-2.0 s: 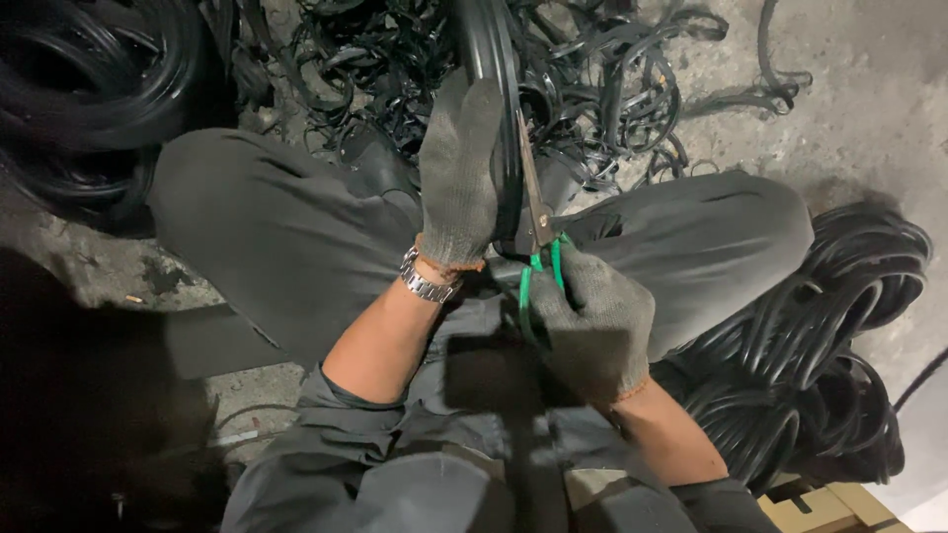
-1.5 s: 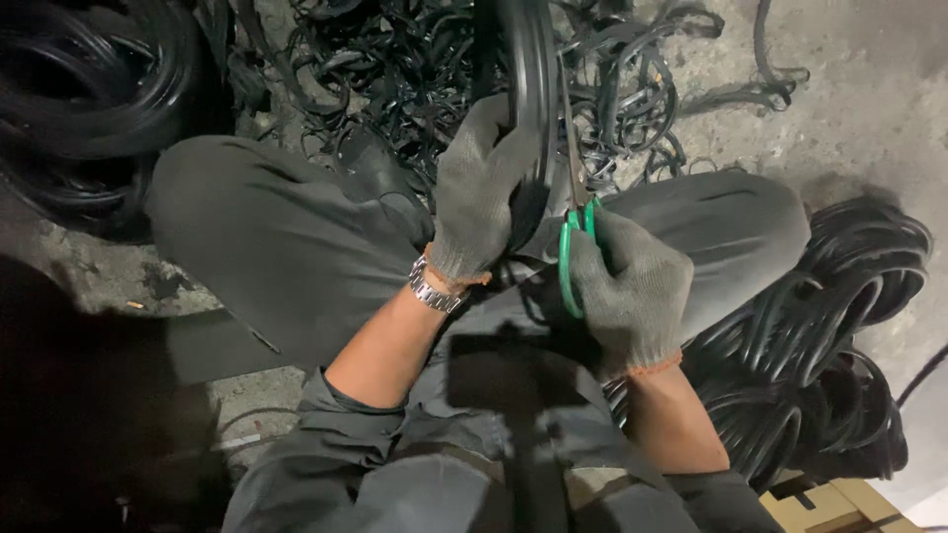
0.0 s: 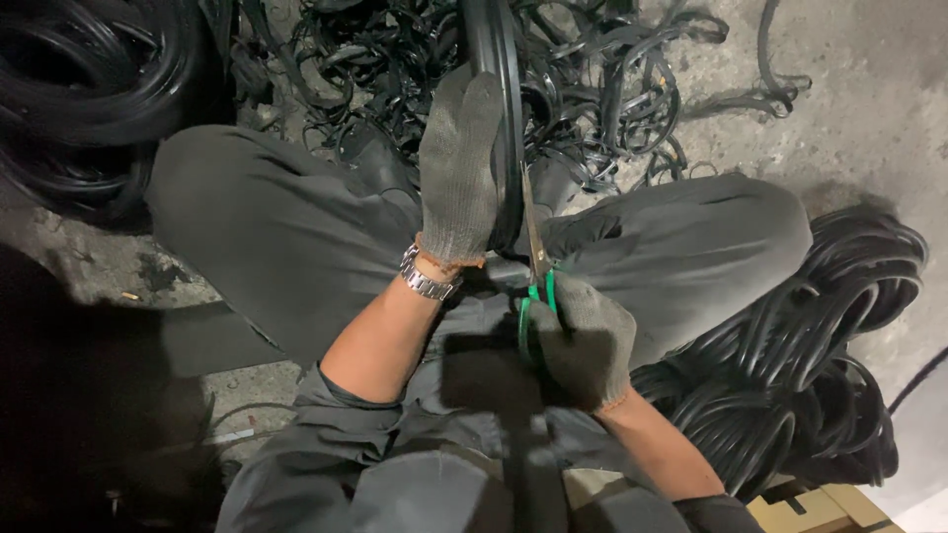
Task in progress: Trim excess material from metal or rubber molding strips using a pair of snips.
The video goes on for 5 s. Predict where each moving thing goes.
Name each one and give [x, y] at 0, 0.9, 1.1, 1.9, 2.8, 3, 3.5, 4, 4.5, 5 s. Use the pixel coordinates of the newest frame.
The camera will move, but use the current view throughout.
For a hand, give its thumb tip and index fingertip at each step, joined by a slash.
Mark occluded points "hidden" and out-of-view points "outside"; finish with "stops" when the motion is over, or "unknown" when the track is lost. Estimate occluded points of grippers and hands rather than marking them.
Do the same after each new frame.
green-handled scissors: [538, 264] [538, 263] [542, 255] [548, 257] [546, 256] [543, 253] [565, 243] [542, 270] [540, 253] [557, 230]
black rubber molding ring: [505, 104] [505, 107] [514, 108] [514, 107] [514, 108] [513, 108] [523, 108] [506, 108] [511, 109] [525, 110]
left hand: [515, 137]/[498, 75] [492, 160]/[490, 123] [504, 147]/[505, 104] [505, 115]/[515, 88] [501, 122]/[511, 90] [498, 104]/[515, 93] [519, 135]/[533, 108] [498, 157]/[493, 116] [511, 159]/[505, 121] [508, 113]/[525, 95]
right hand: [536, 299]/[549, 281] [530, 296]/[545, 283] [532, 292]/[550, 276] [543, 296]/[556, 285] [542, 301]/[556, 279] [539, 295]/[555, 268] [567, 282]/[580, 258] [543, 304]/[555, 282] [539, 293]/[550, 278] [543, 287]/[547, 268]

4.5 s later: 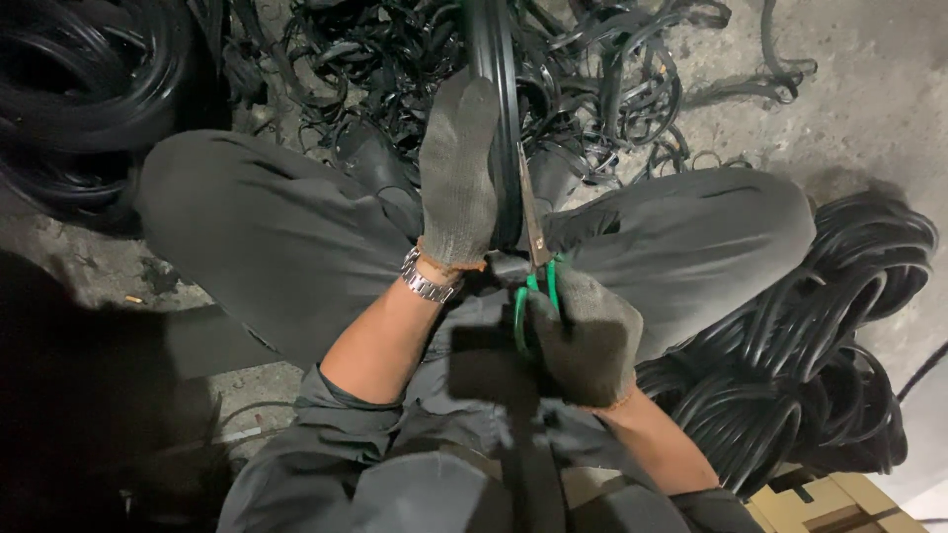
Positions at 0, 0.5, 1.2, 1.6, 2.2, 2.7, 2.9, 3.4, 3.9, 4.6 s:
green-handled scissors: [536, 249] [551, 225] [589, 181] [558, 250] [534, 267] [533, 254] [534, 248] [542, 225] [587, 192] [535, 271]
black rubber molding ring: [504, 104] [516, 104] [534, 103] [517, 105] [497, 103] [498, 103] [499, 102] [509, 104] [524, 104] [498, 102]
left hand: [505, 154]/[498, 116] [498, 107]/[516, 89] [537, 152]/[537, 148] [502, 117]/[521, 113] [479, 147]/[481, 100] [478, 109]/[486, 86] [478, 104]/[488, 78] [490, 105]/[501, 79] [512, 129]/[514, 98] [473, 133]/[472, 108]
right hand: [536, 290]/[547, 274] [538, 283]/[542, 264] [591, 218]/[595, 199] [562, 286]/[569, 263] [530, 301]/[542, 287] [530, 295]/[543, 275] [528, 288]/[543, 269] [539, 270]/[547, 253] [588, 225]/[590, 209] [543, 294]/[547, 280]

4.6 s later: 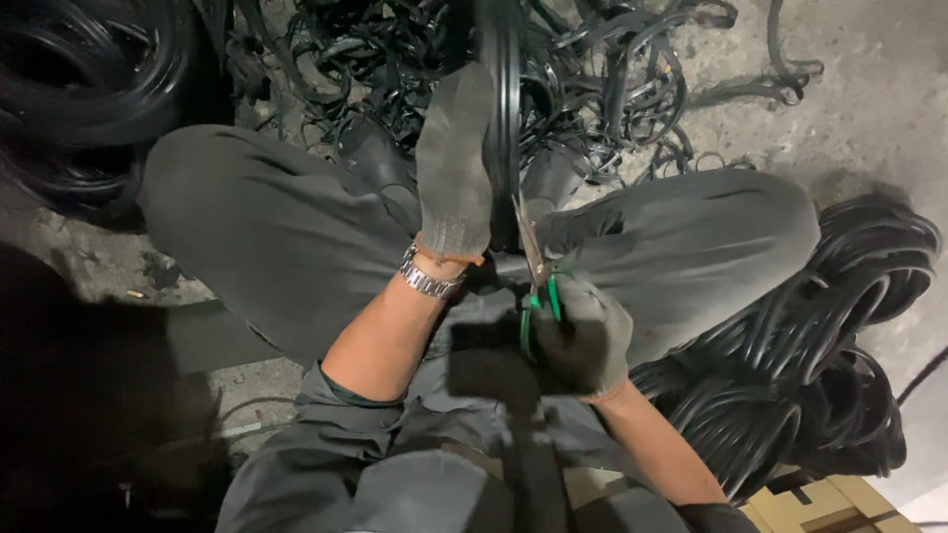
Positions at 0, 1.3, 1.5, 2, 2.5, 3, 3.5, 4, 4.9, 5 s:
green-handled scissors: [538, 271] [555, 220] [569, 196] [567, 232] [538, 265] [543, 242] [555, 230] [565, 213] [571, 254] [563, 266]
black rubber molding ring: [502, 101] [524, 103] [533, 102] [518, 103] [505, 104] [512, 105] [520, 105] [524, 102] [521, 107] [517, 106]
left hand: [476, 131]/[475, 107] [506, 120]/[518, 101] [510, 130]/[516, 128] [495, 110]/[505, 100] [494, 141]/[495, 95] [489, 100]/[501, 80] [503, 115]/[513, 87] [509, 118]/[513, 84] [503, 115]/[522, 115] [499, 116]/[510, 99]
right hand: [545, 295]/[549, 281] [551, 280]/[551, 259] [571, 236]/[577, 218] [568, 270]/[570, 252] [538, 302]/[550, 286] [543, 285]/[548, 279] [534, 307]/[548, 273] [562, 251]/[570, 236] [575, 287]/[582, 266] [563, 302]/[571, 279]

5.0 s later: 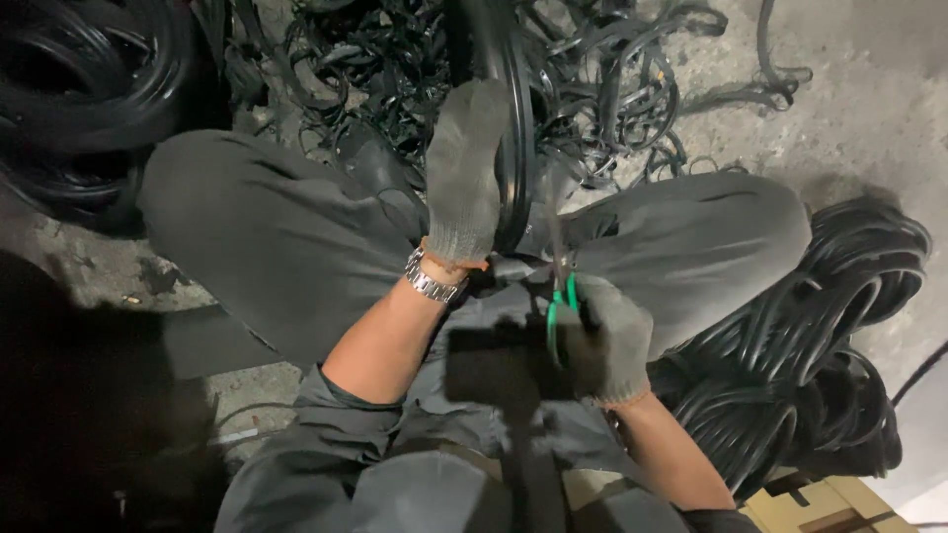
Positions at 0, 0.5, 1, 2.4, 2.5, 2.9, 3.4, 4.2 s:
green-handled scissors: [561, 266] [539, 257] [536, 255] [546, 261] [543, 267] [536, 257] [550, 223] [538, 267]
left hand: [497, 116]/[507, 100] [497, 158]/[489, 117] [501, 154]/[489, 114] [494, 108]/[508, 105] [489, 96]/[506, 94] [501, 132]/[501, 82] [509, 115]/[520, 104] [478, 98]/[501, 102]
right hand: [562, 302]/[569, 279] [535, 295]/[546, 283] [535, 295]/[547, 277] [545, 295]/[556, 277] [541, 302]/[555, 281] [533, 296]/[543, 291] [543, 276]/[545, 252] [535, 300]/[549, 285]

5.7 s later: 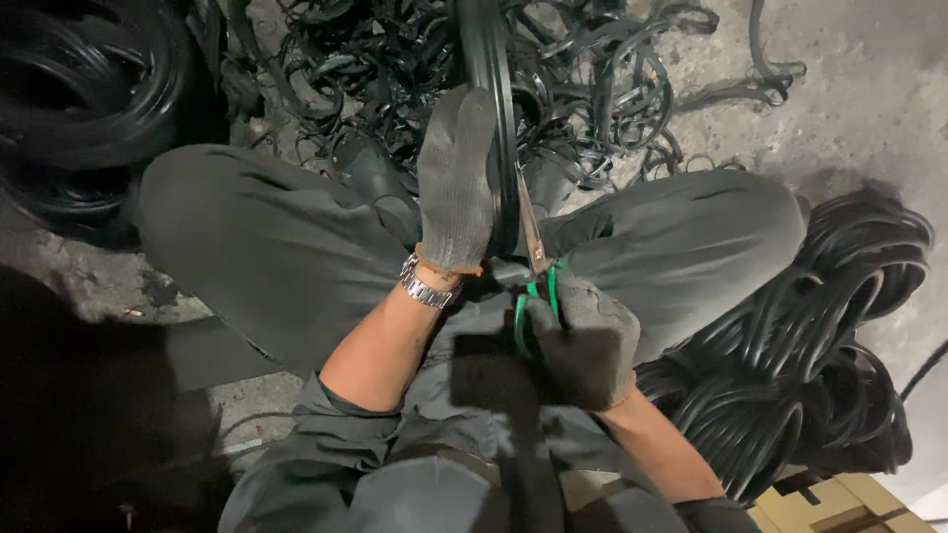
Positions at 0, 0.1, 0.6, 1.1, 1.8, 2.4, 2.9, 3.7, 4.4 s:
green-handled scissors: [536, 258] [539, 252] [545, 240] [556, 224] [576, 221] [545, 259] [596, 90] [597, 116] [597, 116]
black rubber molding ring: [499, 110] [505, 107] [514, 107] [520, 106] [523, 104] [520, 107] [521, 58] [560, 29] [758, 23]
left hand: [505, 142]/[493, 90] [502, 125]/[493, 92] [506, 123]/[508, 96] [508, 123]/[519, 99] [503, 120]/[516, 97] [502, 119]/[514, 110] [524, 108]/[505, 75] [482, 87]/[453, 0] [634, 58]/[642, 16]
right hand: [535, 297]/[549, 276] [536, 295]/[547, 276] [540, 289]/[544, 277] [558, 280]/[551, 263] [580, 256]/[585, 238] [541, 295]/[548, 284] [573, 103]/[589, 105] [596, 52]/[578, 43] [717, 43]/[682, 11]

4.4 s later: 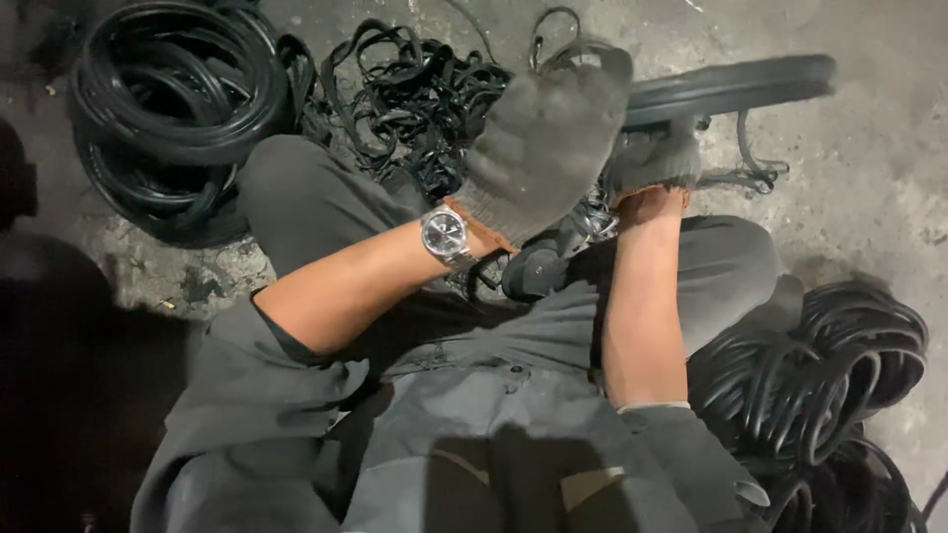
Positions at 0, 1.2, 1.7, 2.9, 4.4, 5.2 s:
green-handled scissors: [551, 160] [551, 160] [551, 160] [519, 5] [451, 266] [461, 218]
black rubber molding ring: [696, 92] [639, 89] [454, 85] [383, 102] [408, 148] [433, 147]
left hand: [596, 116]/[601, 83] [429, 99]/[481, 90] [352, 90]/[357, 30] [328, 40]/[379, 34] [367, 125]/[413, 119] [429, 162]/[440, 136]
right hand: [688, 106]/[657, 78] [760, 121]/[684, 199] [566, 96]/[583, 103] [552, 60]/[565, 43] [468, 302]/[500, 283] [490, 273]/[520, 246]

